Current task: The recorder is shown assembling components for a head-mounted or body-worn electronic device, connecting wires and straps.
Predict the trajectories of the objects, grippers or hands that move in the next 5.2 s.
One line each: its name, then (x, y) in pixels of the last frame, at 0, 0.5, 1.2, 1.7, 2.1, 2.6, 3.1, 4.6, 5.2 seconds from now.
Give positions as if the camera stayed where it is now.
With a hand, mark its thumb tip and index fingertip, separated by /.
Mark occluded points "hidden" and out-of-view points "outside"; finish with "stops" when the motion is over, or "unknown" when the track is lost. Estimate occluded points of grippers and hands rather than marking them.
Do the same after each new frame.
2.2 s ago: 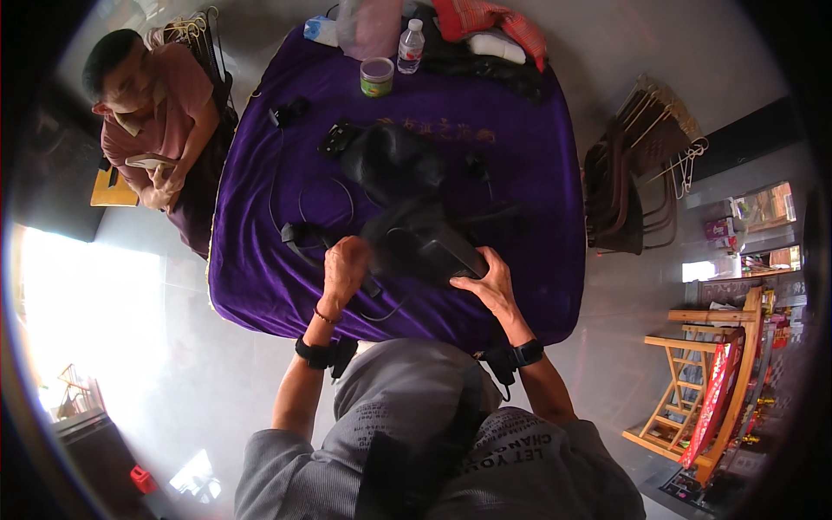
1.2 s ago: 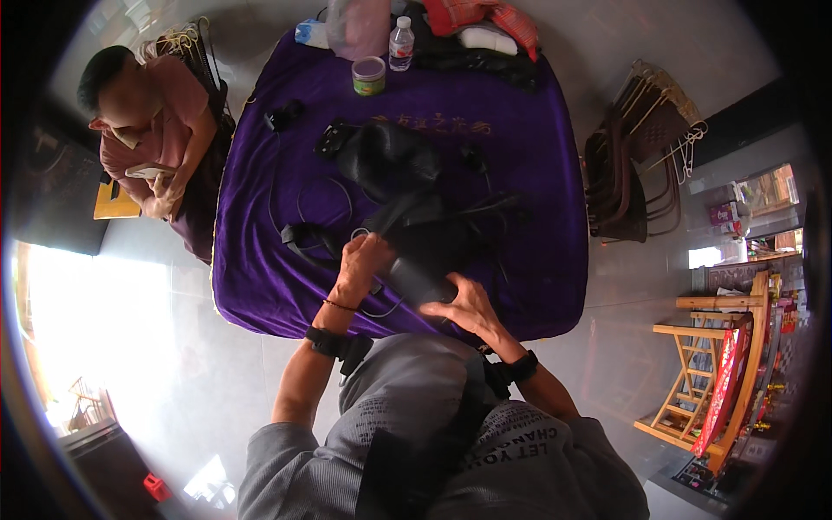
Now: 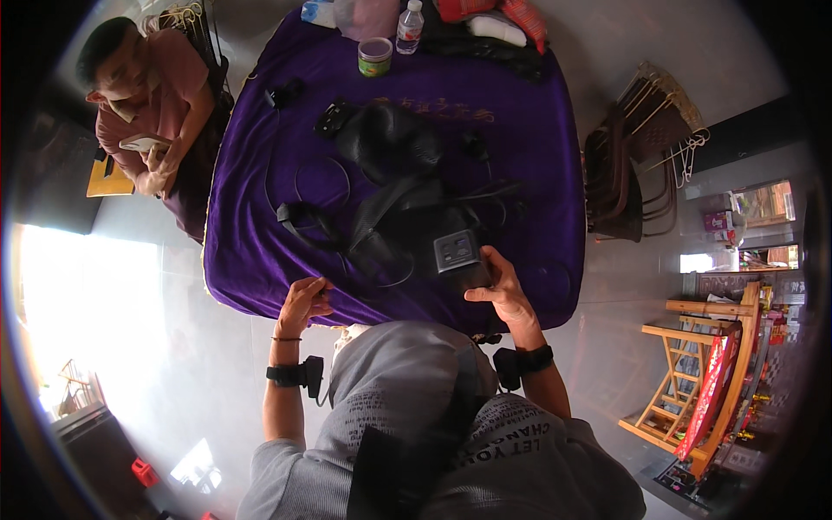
dark gray rectangular power bank: (460, 257) (462, 261) (479, 243) (478, 229) (442, 215) (433, 258) (433, 230) (420, 234) (427, 237)
black USB cable: (368, 298) (370, 299) (367, 307) (279, 232) (281, 231) (251, 213) (387, 291) (436, 279) (386, 291)
left hand: (320, 273)/(328, 285) (326, 279)/(330, 280) (323, 310)/(352, 309) (235, 289)/(241, 272) (244, 292)/(255, 273) (212, 272)/(212, 247) (385, 253)/(389, 252) (402, 280)/(417, 267) (385, 227)/(390, 218)
right hand: (464, 297)/(469, 257) (464, 298)/(470, 252) (477, 278)/(487, 247) (478, 261)/(487, 231) (450, 231)/(461, 197) (447, 273)/(445, 245) (444, 239)/(449, 210) (432, 238)/(436, 204) (457, 239)/(459, 233)

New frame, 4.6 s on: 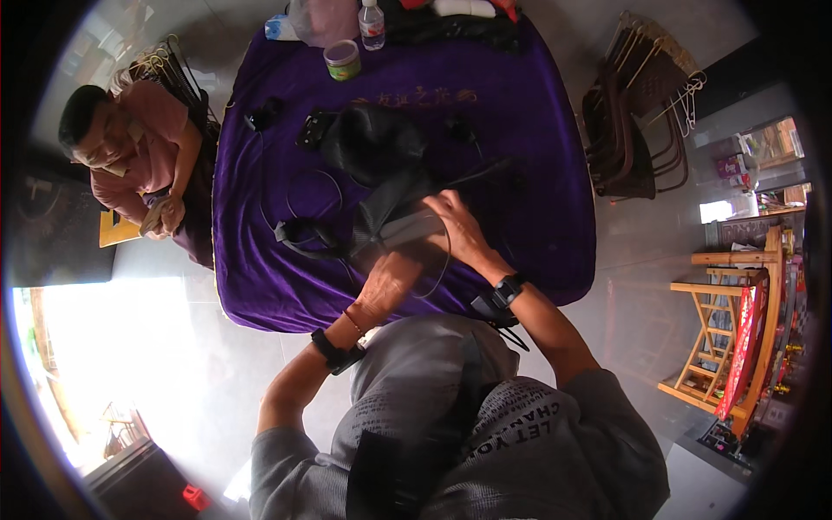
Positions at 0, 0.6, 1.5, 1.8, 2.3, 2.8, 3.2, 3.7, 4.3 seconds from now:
black USB cable: (443, 270) (393, 291) (383, 299) (396, 287) (455, 254) (451, 242) (259, 240) (240, 235) (244, 231)
left hand: (408, 277)/(420, 262) (381, 229)/(385, 218) (326, 251)/(359, 295) (388, 307)/(400, 352) (392, 330)/(417, 330) (407, 353)/(421, 347) (260, 263)/(277, 258) (249, 265)/(256, 253) (251, 269)/(260, 259)
right hand: (432, 231)/(430, 196) (457, 228)/(458, 221) (455, 246)/(446, 215) (418, 257)/(406, 225) (428, 208)/(422, 203) (435, 199)/(427, 184) (427, 207)/(424, 178) (433, 211)/(429, 199) (425, 202)/(415, 171)

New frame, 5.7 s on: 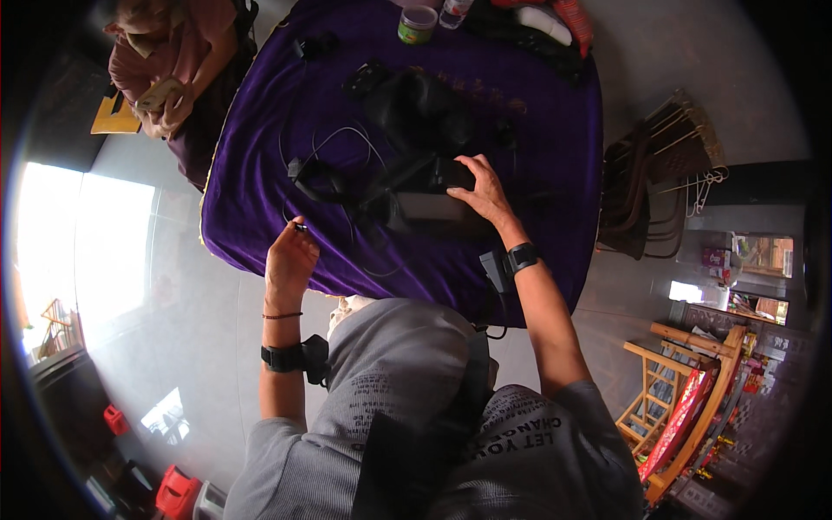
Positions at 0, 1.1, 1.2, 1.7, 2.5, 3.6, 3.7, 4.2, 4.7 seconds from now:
black electronic box with fan and white label: (451, 174) (448, 170) (448, 170) (451, 173) (456, 178) (492, 200) (490, 200) (467, 211) (462, 211)
black USB cable: (325, 139) (323, 159) (324, 159) (318, 171) (307, 169) (408, 178) (408, 180) hidden hidden
left hand: (288, 218)/(298, 213) (326, 235)/(337, 240) (326, 236)/(337, 242) (326, 241)/(335, 246) (321, 234)/(332, 240) (468, 239)/(470, 173) (465, 247)/(471, 171) (444, 199)/(461, 189) (443, 211)/(459, 193)

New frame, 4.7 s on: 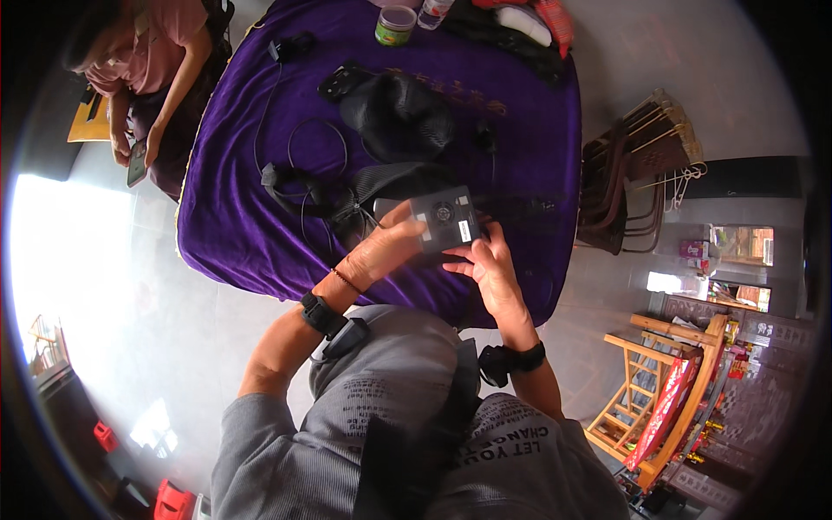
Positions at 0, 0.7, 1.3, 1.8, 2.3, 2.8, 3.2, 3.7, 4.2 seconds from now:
black electronic box with fan and white label: (443, 218) (434, 222) (474, 211) (475, 213) (476, 211) (476, 211) (476, 207) (480, 205) (489, 198)
black USB cable: hidden hidden (440, 261) (439, 256) (440, 231) (439, 230) (442, 232) (455, 240) (473, 260)
left hand: (423, 219)/(438, 199) (408, 222)/(431, 198) (428, 261)/(432, 265) (435, 226)/(433, 219) (428, 216)/(430, 225) (428, 215)/(428, 225) (432, 219)/(433, 229) (444, 223)/(441, 234) (452, 228)/(447, 243)
right hand: (467, 238)/(468, 215) (443, 238)/(456, 218) (500, 220)/(482, 216) (506, 215)/(478, 204) (504, 214)/(480, 200) (500, 216)/(483, 202) (505, 208)/(481, 197) (516, 194)/(485, 192) (522, 184)/(494, 188)

